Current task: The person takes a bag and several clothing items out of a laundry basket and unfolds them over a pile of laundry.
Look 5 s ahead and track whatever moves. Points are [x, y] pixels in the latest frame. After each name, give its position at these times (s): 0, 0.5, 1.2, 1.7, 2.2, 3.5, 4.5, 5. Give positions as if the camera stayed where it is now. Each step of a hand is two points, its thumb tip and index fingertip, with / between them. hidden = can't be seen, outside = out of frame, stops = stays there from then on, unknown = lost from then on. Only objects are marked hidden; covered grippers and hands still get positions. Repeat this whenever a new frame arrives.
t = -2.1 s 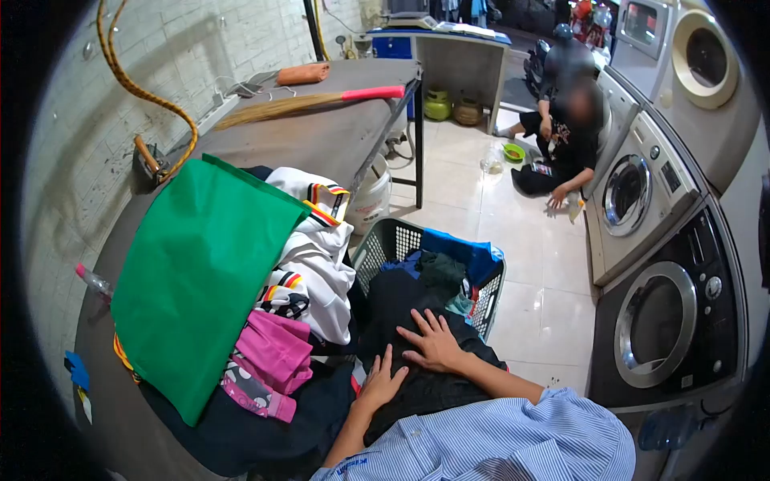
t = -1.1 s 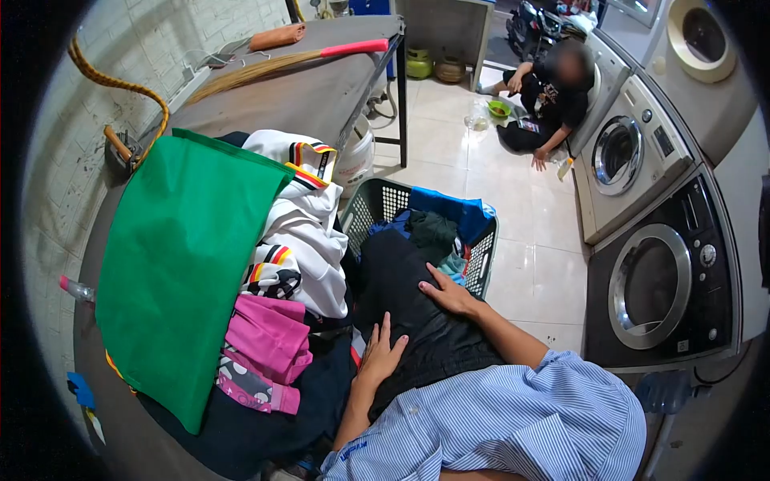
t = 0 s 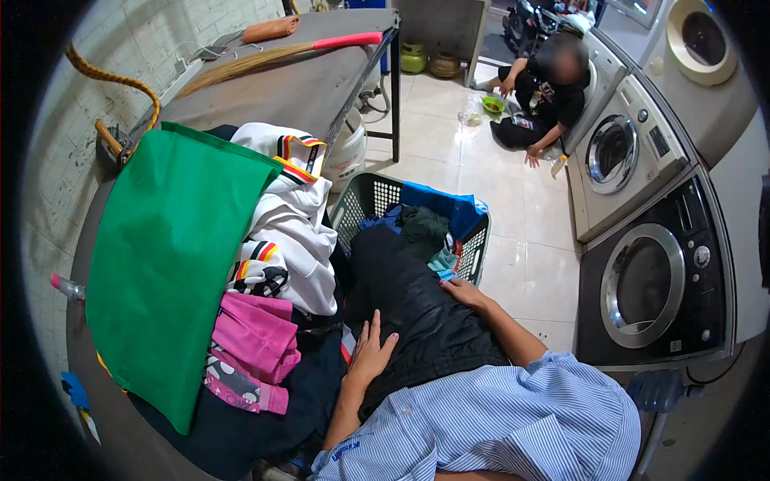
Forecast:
black shorts with red and grey stripe: [415, 315] [407, 324] [409, 321] [407, 325] [407, 323] [405, 320] [399, 321] [399, 321]
right hand: [437, 273]/[437, 273] [409, 285]/[411, 263] [414, 264]/[418, 260] [382, 285]/[383, 258] [382, 288]/[382, 258] [368, 320]/[360, 294] [419, 311]/[421, 280] [419, 310]/[421, 279]

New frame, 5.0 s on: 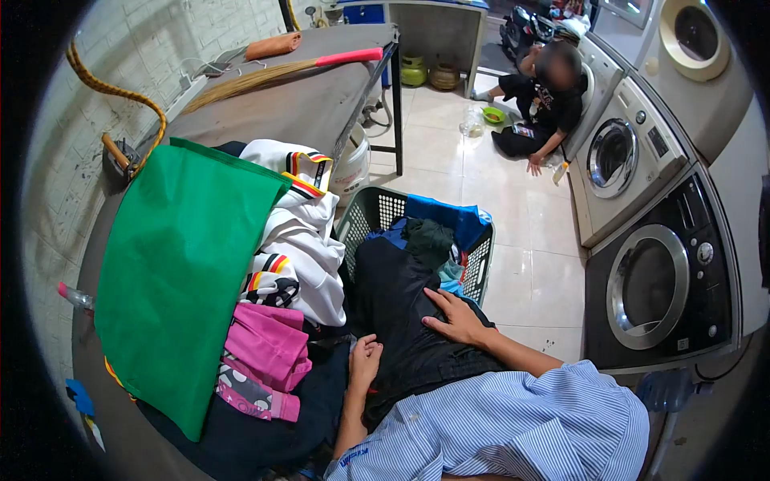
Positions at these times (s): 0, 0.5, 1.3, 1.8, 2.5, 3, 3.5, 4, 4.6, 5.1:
black shorts with red and grey stripe: [407, 331] [407, 331] [417, 321] [414, 320] [414, 314] [413, 317] [412, 317] [413, 326] [422, 327] [374, 278]
left hand: [379, 346]/[373, 338] [379, 346]/[374, 338] [364, 396]/[363, 380] [354, 396]/[356, 378] [419, 335]/[405, 307] [409, 337]/[383, 314] [407, 336]/[379, 314] [386, 367]/[367, 353] [390, 410]/[385, 383] [228, 399]/[220, 355]
right hand: [426, 319]/[427, 289] [426, 318]/[428, 289] [506, 330]/[498, 312] [495, 315]/[488, 296] [437, 309]/[435, 292] [437, 301]/[435, 287] [434, 301]/[433, 287] [480, 320]/[493, 335] [490, 304]/[489, 316] [532, 120]/[503, 119]

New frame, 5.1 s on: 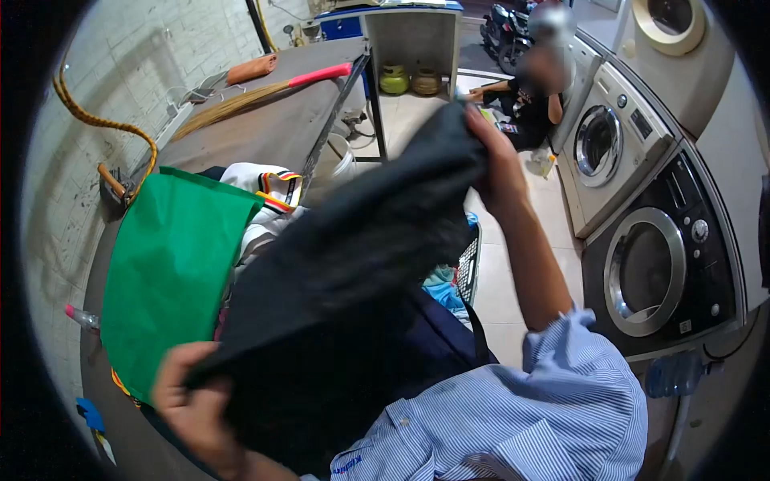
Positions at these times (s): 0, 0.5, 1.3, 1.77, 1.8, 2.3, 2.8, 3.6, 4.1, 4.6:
black shorts with red and grey stripe: [343, 283] [198, 271] [229, 268] [226, 250] [225, 249] [228, 250] [239, 262] [215, 273] stops
dark green printed T-shirt: [413, 247] [413, 247] [413, 247] [409, 259] [407, 259] [397, 243] [362, 225] [376, 290] [379, 306] [377, 289]
left hand: [204, 385]/[197, 348] [68, 318]/[60, 300] [271, 164]/[258, 148] [268, 166]/[256, 148] [268, 166]/[256, 148] [269, 164]/[258, 145] [267, 154]/[253, 132] [401, 307]/[394, 295] [364, 368]/[354, 360] [352, 338]/[349, 330]
right hand: [472, 115]/[449, 118] [327, 178]/[321, 167] [428, 262]/[432, 260] [426, 257]/[437, 257] [423, 258]/[433, 259] [401, 251]/[404, 258] [392, 286]/[407, 291] [391, 329]/[397, 328] [426, 288]/[431, 284] [446, 231]/[445, 236]

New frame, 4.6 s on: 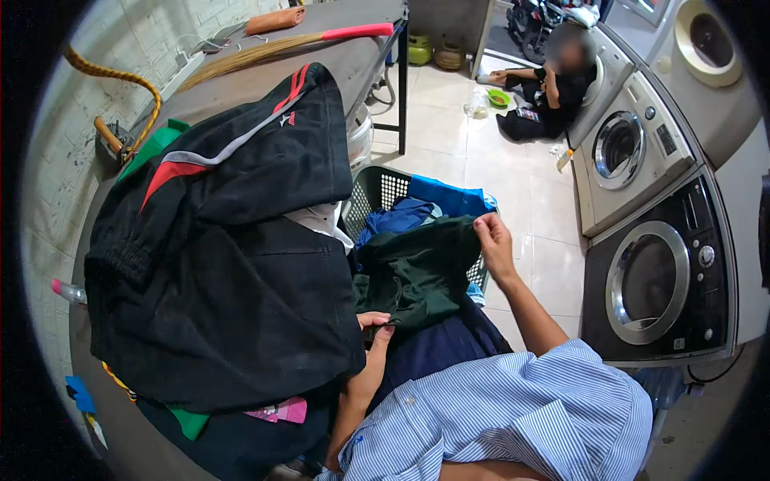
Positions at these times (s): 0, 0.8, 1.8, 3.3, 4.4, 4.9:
dark green printed T-shirt: [415, 274] [418, 279] [402, 300] [406, 294] [410, 284] [408, 293]
left hand: [384, 327]/[381, 318] [338, 347]/[342, 337] [382, 360]/[372, 359] [388, 333]/[395, 337] [416, 334]/[418, 341] [450, 361]/[446, 364]
right hand: [484, 218]/[482, 222] [562, 216]/[555, 212] [433, 299]/[436, 267] [456, 273]/[450, 258] [421, 299]/[408, 292] [406, 318]/[408, 311]

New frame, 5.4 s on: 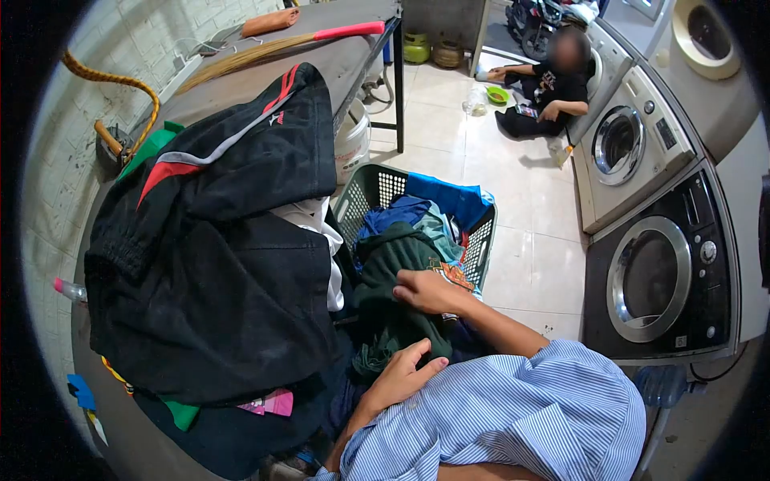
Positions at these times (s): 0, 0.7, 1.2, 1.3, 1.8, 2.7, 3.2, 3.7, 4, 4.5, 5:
dark green printed T-shirt: [397, 295] [401, 236] [408, 249] [408, 252] [415, 299] [414, 304] [415, 315] [403, 311] [402, 312] [404, 316] [395, 305]
left hand: [443, 361]/[437, 359] [379, 299]/[373, 292] [344, 250]/[367, 244] [348, 251]/[367, 247] [333, 331]/[335, 319] [397, 334]/[366, 312] [370, 327]/[362, 322] [313, 332]/[297, 322] [295, 337]/[285, 325] [356, 343]/[354, 342] [349, 335]/[334, 321]
right hand: [400, 293]/[407, 291] [480, 146]/[468, 151] [535, 186]/[527, 180] [503, 201]/[503, 189] [494, 315]/[491, 306] [395, 318]/[390, 290] [394, 319]/[386, 293] [395, 318]/[389, 291] [396, 316]/[391, 291] [391, 258]/[389, 243] [381, 242]/[377, 220]

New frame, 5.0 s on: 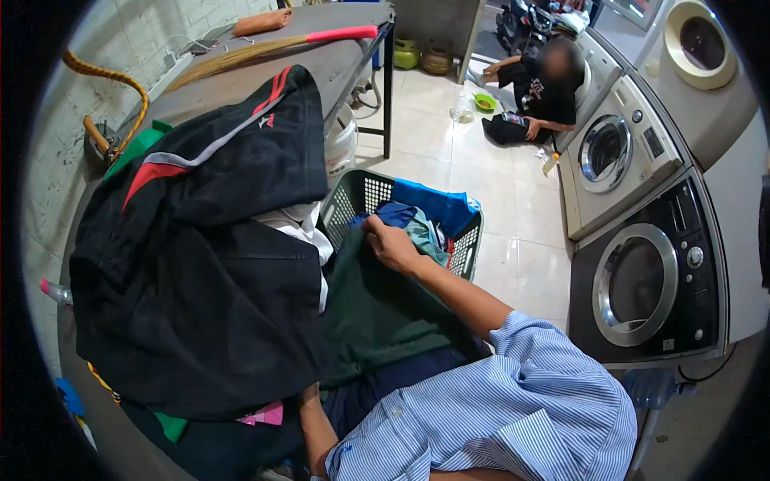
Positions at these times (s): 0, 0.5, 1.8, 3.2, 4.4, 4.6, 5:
dark green printed T-shirt: [383, 313] [384, 307] [387, 302] [385, 309] [448, 471] [382, 457] [183, 315]
left hand: [336, 343]/[321, 328] [356, 360]/[341, 341] [361, 364]/[348, 349] [375, 376]/[365, 359] outside outside unknown
right hand: [368, 249]/[364, 226] [370, 288]/[365, 266] [422, 346]/[384, 306] [443, 347]/[419, 302] [695, 202]/[652, 94] [565, 183]/[576, 120] [178, 106]/[182, 54]

